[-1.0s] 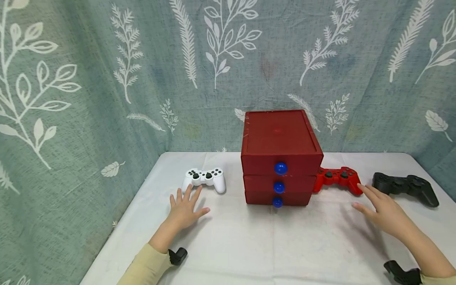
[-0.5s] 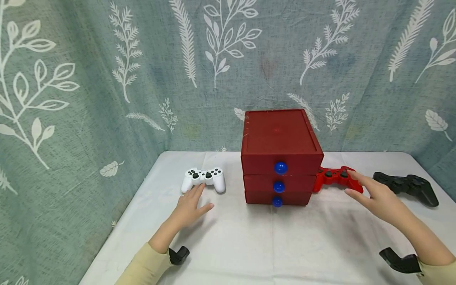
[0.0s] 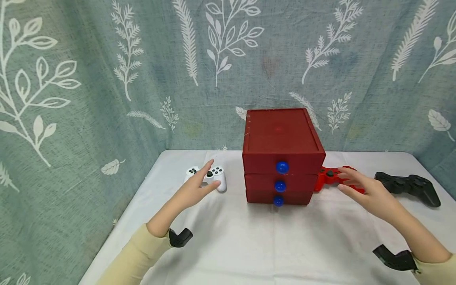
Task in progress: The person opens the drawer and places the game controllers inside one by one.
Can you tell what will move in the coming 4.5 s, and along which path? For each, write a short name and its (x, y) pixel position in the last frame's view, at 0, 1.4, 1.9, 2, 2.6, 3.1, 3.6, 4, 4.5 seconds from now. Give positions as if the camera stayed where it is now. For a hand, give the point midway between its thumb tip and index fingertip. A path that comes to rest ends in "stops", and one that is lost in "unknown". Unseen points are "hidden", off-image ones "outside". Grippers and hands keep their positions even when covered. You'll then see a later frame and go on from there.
red drawer with blue knob: (279, 197) (279, 197) (279, 197) (279, 197) (279, 197) (278, 197) (278, 198) (279, 204) (280, 215)
left hand: (209, 169) (244, 135) stops
right hand: (328, 178) (299, 195) (286, 200) (284, 200) (274, 204) (267, 202) (267, 203) (267, 210) (268, 222)

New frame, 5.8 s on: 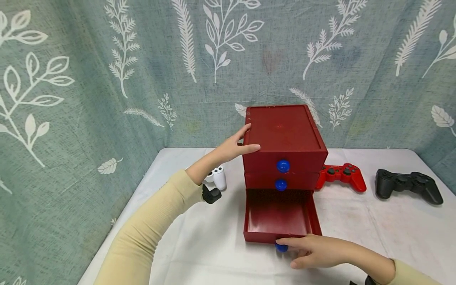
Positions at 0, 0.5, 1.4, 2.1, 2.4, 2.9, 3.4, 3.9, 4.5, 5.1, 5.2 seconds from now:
red game controller: (339, 174) (339, 174) (339, 174) (339, 174) (339, 174) (339, 174) (340, 173) (340, 173) (347, 169) (353, 173) (354, 174)
right hand: (275, 252) (292, 228) (331, 170) (336, 161) (335, 162) (331, 163) (331, 168) (332, 169) (342, 165) (348, 169) (348, 170)

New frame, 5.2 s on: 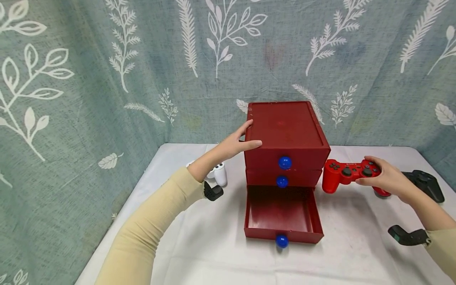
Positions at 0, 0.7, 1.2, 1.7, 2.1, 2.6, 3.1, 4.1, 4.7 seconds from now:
red game controller: (356, 172) (353, 189) (332, 199) (309, 205) (298, 206) (288, 205) (283, 205) (279, 208) (276, 204)
right hand: (350, 168) (346, 182) (326, 192) (305, 199) (294, 200) (284, 201) (276, 202) (274, 208) (271, 202)

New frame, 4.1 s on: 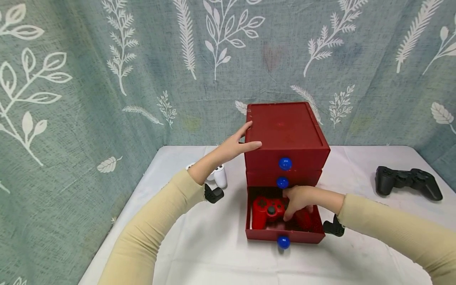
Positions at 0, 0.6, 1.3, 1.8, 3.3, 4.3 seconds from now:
red drawer with blue knob: (284, 236) (284, 236) (284, 236) (284, 236) (285, 235) (283, 218)
right hand: (274, 208) (271, 203) (269, 201) (275, 203) (271, 252) (269, 226)

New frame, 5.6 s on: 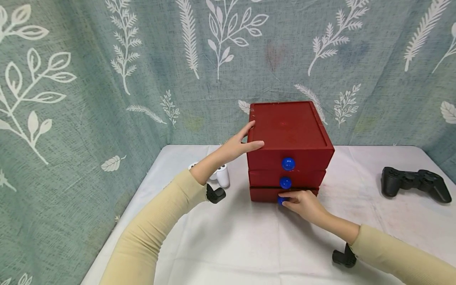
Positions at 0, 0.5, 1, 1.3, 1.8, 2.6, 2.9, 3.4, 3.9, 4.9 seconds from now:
red drawer with blue knob: (286, 179) (286, 179) (286, 179) (286, 179) (286, 179) (286, 179) (286, 178) (286, 185) (288, 199) (289, 214)
right hand: (272, 200) (273, 198) (274, 196) (278, 195) (283, 188) (277, 184) (275, 184) (276, 190) (279, 204) (284, 222)

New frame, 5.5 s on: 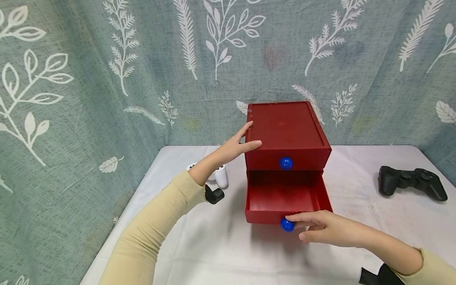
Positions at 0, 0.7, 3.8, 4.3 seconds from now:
right hand: (284, 228) (298, 221) unknown

